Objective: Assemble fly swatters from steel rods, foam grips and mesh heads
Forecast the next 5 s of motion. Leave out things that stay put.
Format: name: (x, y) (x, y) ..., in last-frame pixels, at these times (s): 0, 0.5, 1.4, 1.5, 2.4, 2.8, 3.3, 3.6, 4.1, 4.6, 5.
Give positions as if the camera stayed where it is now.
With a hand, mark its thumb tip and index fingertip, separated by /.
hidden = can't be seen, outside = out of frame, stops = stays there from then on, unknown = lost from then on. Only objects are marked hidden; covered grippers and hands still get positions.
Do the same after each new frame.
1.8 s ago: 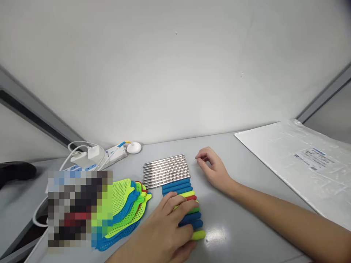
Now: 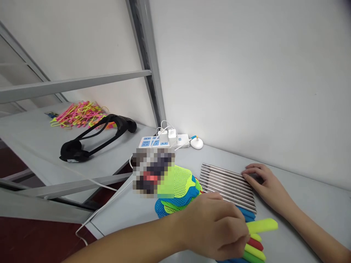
neon yellow foam grip: (257, 226) (240, 212) (224, 195) (226, 197) (226, 199) (222, 198) (232, 219) (237, 233) (241, 216) (245, 229) (252, 253)
telescopic steel rod: (223, 169) (223, 169) (223, 169) (223, 169) (231, 166) (271, 161) (234, 211) (240, 214) outside (331, 258) outside
left hand: (248, 238)/(247, 236) (248, 234)/(238, 213) (229, 197)/(217, 194) (229, 199)/(223, 194) (233, 200)/(242, 199) (230, 200)/(234, 194) (241, 225)/(253, 214) (249, 246)/(267, 243) (237, 221)/(259, 206) (246, 237)/(259, 223) (258, 262)/(258, 250)
right hand: (244, 174)/(242, 173) (249, 169)/(246, 173) (247, 171)/(245, 175) (247, 171)/(245, 174) (249, 169)/(248, 172) (301, 173)/(286, 177) outside outside (287, 225)/(271, 224) (276, 248)/(279, 244) outside/(268, 259)

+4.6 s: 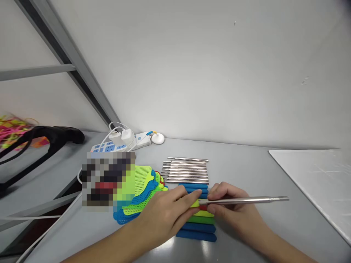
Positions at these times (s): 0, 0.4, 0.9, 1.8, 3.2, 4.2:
neon yellow foam grip: (193, 204) (198, 221) (184, 205) (192, 212) (188, 221) (203, 228)
telescopic steel rod: (243, 200) (245, 225) (229, 195) (231, 210) (215, 220) (217, 222)
left hand: (193, 210)/(203, 195) (200, 226)/(202, 216) (192, 211)/(200, 195) (184, 204)/(195, 197) (189, 224)/(201, 213) (204, 236)/(212, 232)
right hand: (209, 209)/(214, 205) (204, 231)/(204, 220) (235, 185)/(227, 195) (234, 192)/(217, 213) (212, 199)/(194, 205) (219, 211)/(214, 218)

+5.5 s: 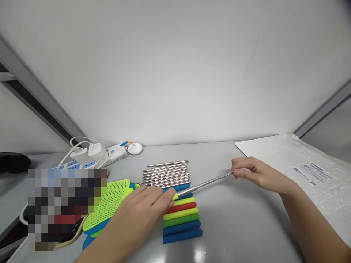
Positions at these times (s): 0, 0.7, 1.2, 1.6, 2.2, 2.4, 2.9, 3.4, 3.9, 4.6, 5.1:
neon yellow foam grip: (173, 197) (168, 192) (176, 198) hidden hidden hidden hidden hidden hidden hidden hidden
telescopic steel rod: (205, 183) (196, 181) (202, 191) (207, 196) (207, 172) (203, 166) (207, 165) (242, 187) (241, 159) (231, 173) (247, 193)
left hand: (167, 202)/(173, 196) (165, 198)/(163, 194) (174, 203)/(174, 197) (174, 208)/(174, 208) unknown
right hand: (233, 171)/(240, 182) (214, 172)/(214, 174) (200, 193)/(200, 194) (197, 197)/(201, 200) (227, 162)/(230, 167) (236, 154)/(238, 159) (223, 162)/(223, 159) (201, 196)/(204, 198) (227, 163)/(233, 168) (222, 176)/(225, 175) (202, 208)/(206, 210)

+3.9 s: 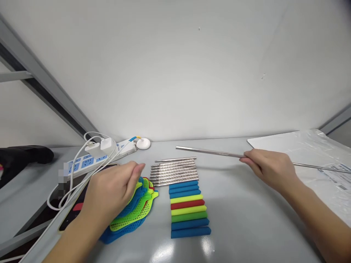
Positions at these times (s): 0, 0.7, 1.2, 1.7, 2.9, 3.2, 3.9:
neon yellow foam grip: hidden hidden hidden (159, 187) (186, 205) (155, 197) (84, 179)
telescopic steel rod: (255, 158) (244, 173) (263, 195) (241, 173) (219, 199) (189, 194) (156, 191)
left hand: (143, 171)/(134, 187) (151, 182)/(164, 166) (177, 215)/(196, 196) (160, 188)/(153, 192) (182, 203)/(171, 217) (167, 206)/(159, 210) (128, 188)/(149, 173)
right hand: (239, 162)/(245, 167) (233, 175)/(236, 175) (211, 208)/(215, 210) (229, 178)/(229, 177) (209, 204)/(219, 210) (188, 195)/(189, 192) unknown

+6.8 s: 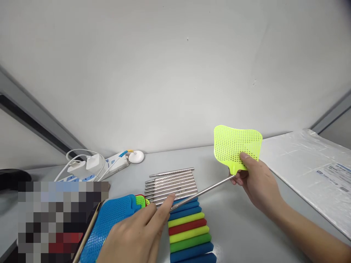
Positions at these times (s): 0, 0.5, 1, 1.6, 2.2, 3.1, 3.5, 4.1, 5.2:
telescopic steel rod: (200, 193) (195, 187) (186, 215) (182, 209) (188, 215) (193, 228) (190, 209) (212, 206) (198, 198)
neon yellow mesh swatter head: (237, 147) (250, 147) (227, 186) (236, 176) (240, 183) (242, 185) (256, 162) (266, 161) (277, 164)
left hand: (154, 225)/(174, 197) (153, 221)/(168, 193) (160, 237)/(183, 206) (170, 221)/(172, 225) (178, 230)/(183, 223) (184, 244)/(193, 242) (154, 242)/(162, 247) (200, 216)/(191, 241) (173, 209)/(168, 224)
right hand: (238, 153)/(236, 168) (237, 158)/(240, 171) (204, 209)/(215, 231) (211, 194)/(221, 222) (203, 207)/(212, 229) (213, 203)/(219, 226) (230, 172)/(238, 197) (244, 173)/(241, 196) (222, 174)/(238, 199)

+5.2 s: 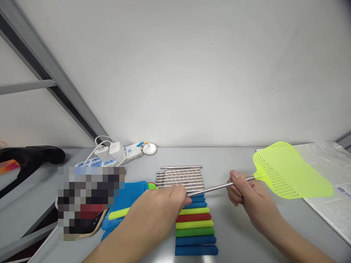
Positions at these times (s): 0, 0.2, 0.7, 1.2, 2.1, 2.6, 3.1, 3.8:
neon yellow foam grip: (120, 213) (114, 212) (116, 224) (115, 210) (118, 196) (120, 202) (108, 189) (98, 206)
telescopic steel rod: (206, 191) (201, 188) (207, 192) (211, 178) (220, 179) (223, 189) (221, 180) (223, 198)
neon yellow mesh swatter head: (290, 171) (289, 166) (290, 162) (316, 144) (341, 157) (335, 170) (346, 171) (343, 192)
left hand: (182, 198)/(177, 209) (179, 196)/(171, 208) (183, 201)/(177, 213) (176, 191)/(167, 200) (174, 188)/(166, 198) (182, 196)/(172, 204) (166, 181)/(155, 189) (191, 198)/(179, 208)
right hand: (231, 172)/(245, 198) (237, 166)/(251, 191) (222, 179)/(231, 204) (246, 157)/(258, 179) (236, 164)/(249, 185) (212, 205)/(213, 200) (228, 180)/(234, 184) (208, 196)/(214, 207)

